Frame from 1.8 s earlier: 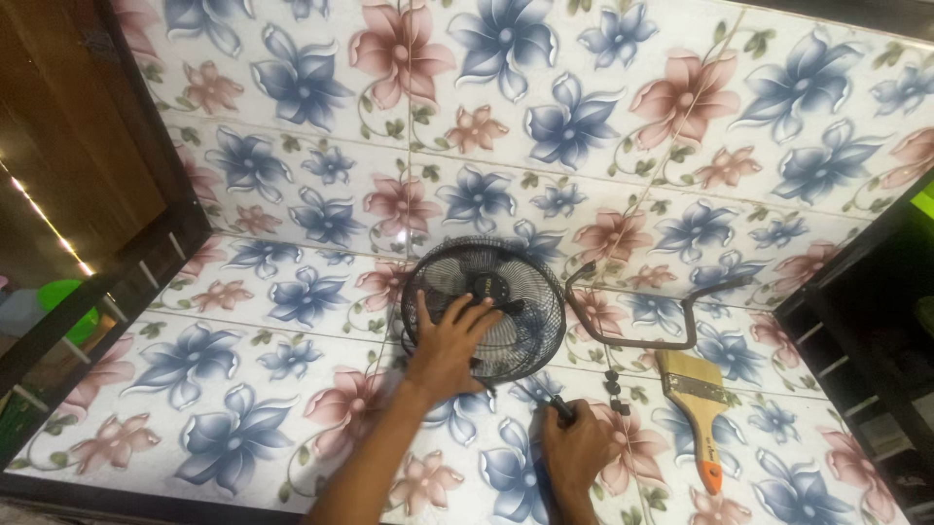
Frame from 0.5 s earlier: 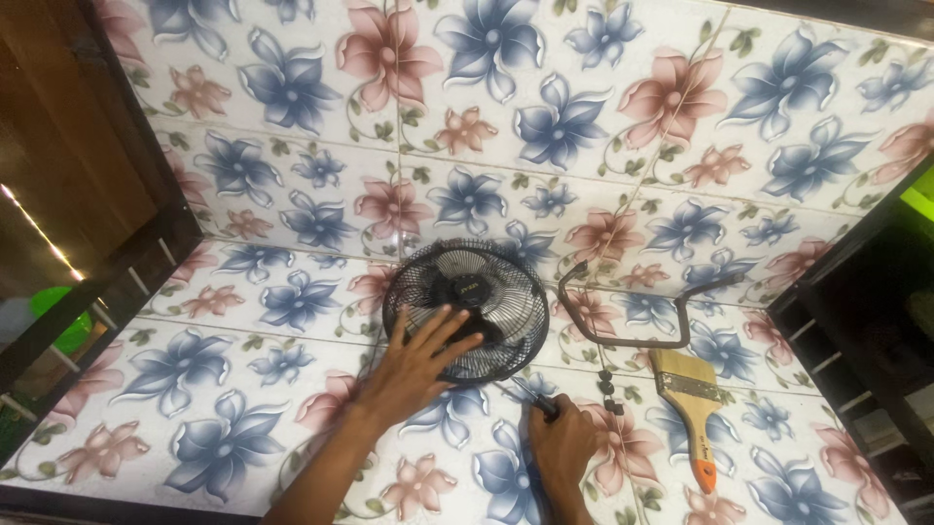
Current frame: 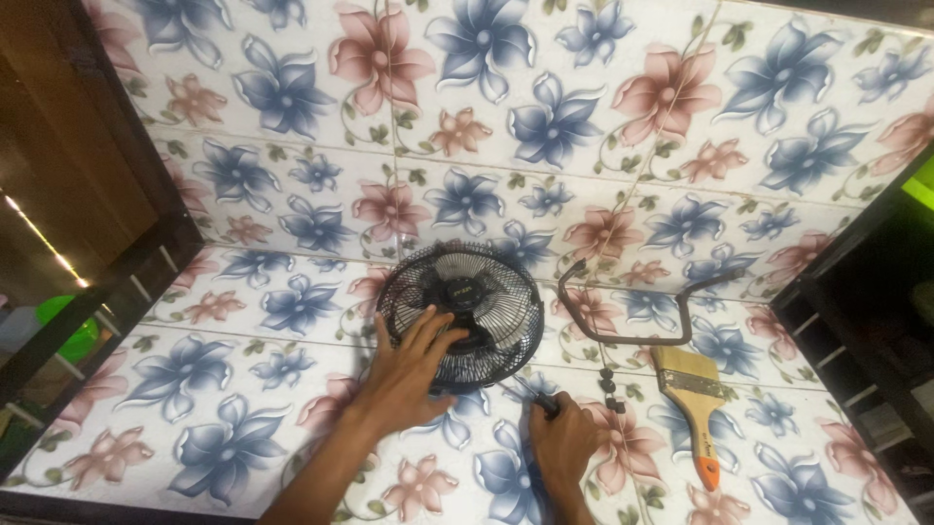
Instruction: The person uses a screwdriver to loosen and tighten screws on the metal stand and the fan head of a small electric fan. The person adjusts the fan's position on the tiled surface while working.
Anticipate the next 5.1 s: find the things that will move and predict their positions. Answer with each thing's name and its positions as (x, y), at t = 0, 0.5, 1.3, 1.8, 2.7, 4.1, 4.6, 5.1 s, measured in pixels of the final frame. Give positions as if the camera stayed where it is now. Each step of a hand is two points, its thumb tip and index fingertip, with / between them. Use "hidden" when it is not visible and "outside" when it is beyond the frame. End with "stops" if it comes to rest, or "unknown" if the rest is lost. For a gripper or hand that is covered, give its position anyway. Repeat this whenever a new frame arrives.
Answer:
black-handled screwdriver: (543, 401) (547, 402) (576, 402) (554, 397) (502, 375) (506, 374) stops
left hand: (448, 404)/(460, 332) (482, 394)/(478, 318) (436, 389)/(464, 320) (467, 403)/(455, 316) (470, 382)/(420, 317) (469, 379)/(426, 320) stops
right hand: (535, 405)/(550, 409) (538, 405)/(551, 411) (561, 397)/(572, 410) (541, 396)/(551, 402) (498, 380)/(507, 370) (489, 376)/(513, 364) stops

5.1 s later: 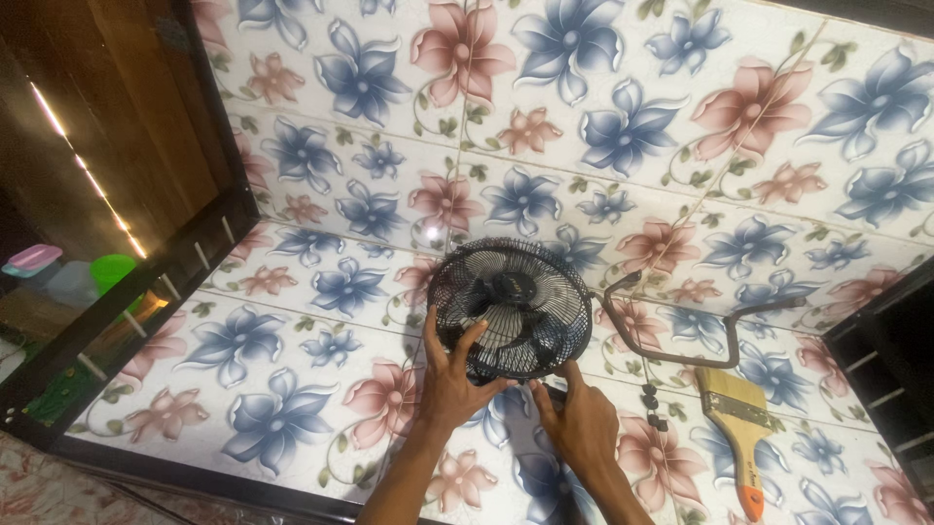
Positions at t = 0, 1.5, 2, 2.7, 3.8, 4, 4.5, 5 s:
black-handled screwdriver: (553, 392) (561, 396) (547, 395) (547, 409) (565, 394) (565, 397) (574, 393) (567, 397)
left hand: (512, 385)/(481, 320) (516, 380)/(444, 304) (515, 382)/(447, 307) (506, 365)/(445, 305) (499, 356)/(434, 313) (503, 361)/(436, 308) (511, 379)/(441, 312) (509, 376)/(440, 313)
right hand: (533, 383)/(558, 370) (543, 391)/(564, 407) (536, 397)/(550, 408) (536, 413)/(544, 420) (549, 398)/(569, 403) stops

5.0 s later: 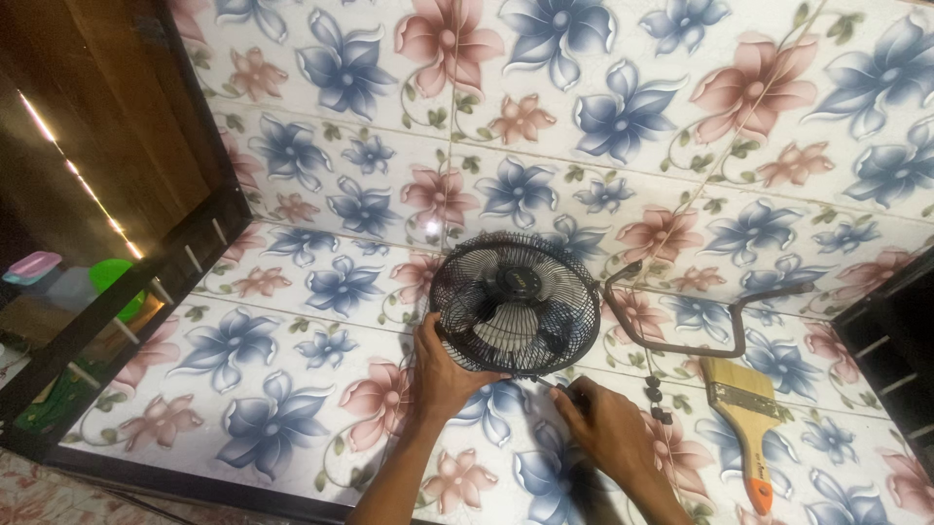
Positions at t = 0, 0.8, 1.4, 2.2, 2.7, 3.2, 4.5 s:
black-handled screwdriver: (568, 394) (567, 397) (572, 395) (546, 383) (551, 390) (557, 388) (551, 393)
right hand: (556, 396)/(572, 404) (550, 398)/(570, 411) (556, 395)/(578, 412) (534, 383)/(545, 396) (547, 393)/(552, 395) (545, 387)/(561, 389) (546, 400)/(554, 396)

